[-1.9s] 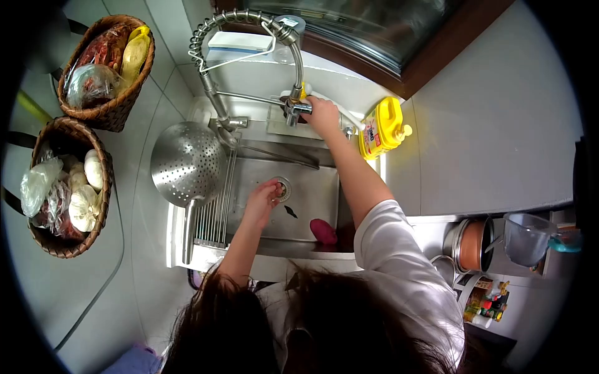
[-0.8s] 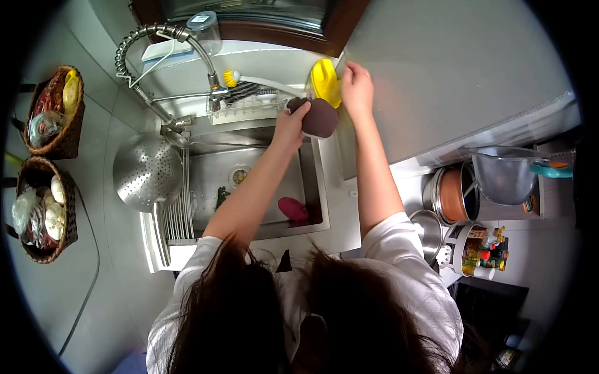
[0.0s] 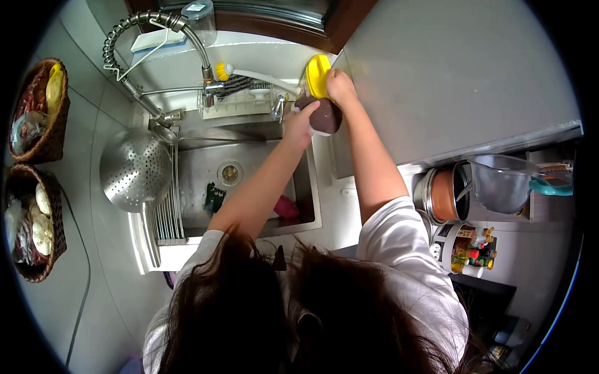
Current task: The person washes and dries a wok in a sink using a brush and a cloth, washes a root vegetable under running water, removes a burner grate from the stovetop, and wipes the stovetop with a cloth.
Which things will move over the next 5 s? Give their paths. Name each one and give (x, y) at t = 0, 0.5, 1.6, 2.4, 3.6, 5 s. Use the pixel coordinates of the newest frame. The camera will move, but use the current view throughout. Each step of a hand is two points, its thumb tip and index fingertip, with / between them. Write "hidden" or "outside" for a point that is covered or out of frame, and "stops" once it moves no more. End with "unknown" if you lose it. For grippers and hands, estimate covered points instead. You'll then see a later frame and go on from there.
brown and blue-white patterned sponge: (320, 115) (318, 118) (227, 143) (229, 143) (256, 163) (354, 238)
left hand: (314, 102)/(313, 99) (313, 106)/(310, 101) (225, 135)/(224, 132) (210, 148)/(215, 143) (253, 150)/(241, 147) (340, 215)/(359, 210)
right hand: (332, 69)/(333, 75) (333, 71)/(333, 78) (210, 124)/(200, 114) (179, 122)/(181, 119) (262, 157)/(260, 154) (342, 262)/(360, 246)

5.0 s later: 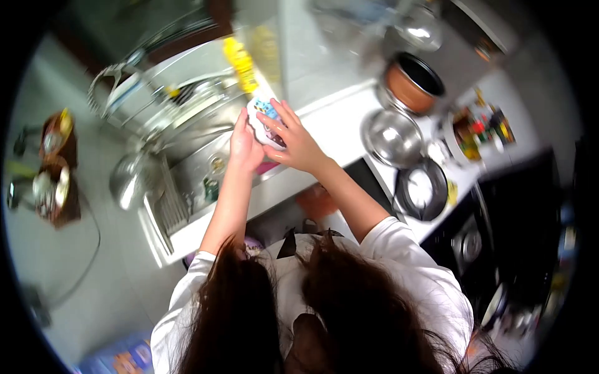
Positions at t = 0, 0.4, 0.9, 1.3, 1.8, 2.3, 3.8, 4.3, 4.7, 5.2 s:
brown and blue-white patterned sponge: (267, 122) (451, 202) (456, 267) (458, 263) (450, 242) (445, 235) (436, 246) (446, 267) (451, 255) (460, 272)
left hand: (245, 110)/(265, 104) (437, 215)/(440, 195) (436, 247)/(442, 236) (432, 245)/(442, 237) (440, 237)/(450, 228) (436, 235)/(444, 226) (436, 239)/(440, 230) (438, 247)/(449, 235) unknown
right hand: (269, 149)/(261, 119) (446, 214)/(457, 201) (445, 267)/(459, 261) (447, 262)/(457, 255) (440, 246)/(450, 238) (439, 241)/(447, 231) (429, 253)/(440, 245) (439, 270)/(450, 266) (447, 260)/(455, 255) (454, 271)/(463, 268)

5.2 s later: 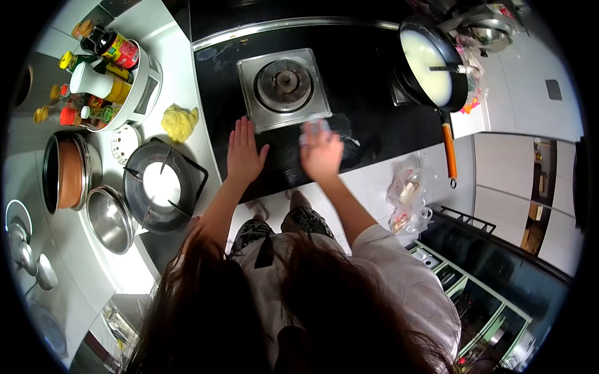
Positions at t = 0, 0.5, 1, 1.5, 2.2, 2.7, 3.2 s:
brown and blue-white patterned sponge: (315, 133) (274, 141) (217, 128) (209, 111) (195, 52) (204, 47) (223, 40)
left hand: (265, 144)/(249, 121) (258, 159)/(243, 140) (221, 160)/(205, 145) (230, 149)/(212, 134) (242, 139)/(223, 124) unknown
right hand: (308, 144)/(312, 124) (278, 161)/(268, 141) (224, 138)/(211, 124) (215, 122)/(201, 110) (199, 63)/(194, 49) (204, 59)/(203, 46) (219, 51)/(222, 44)

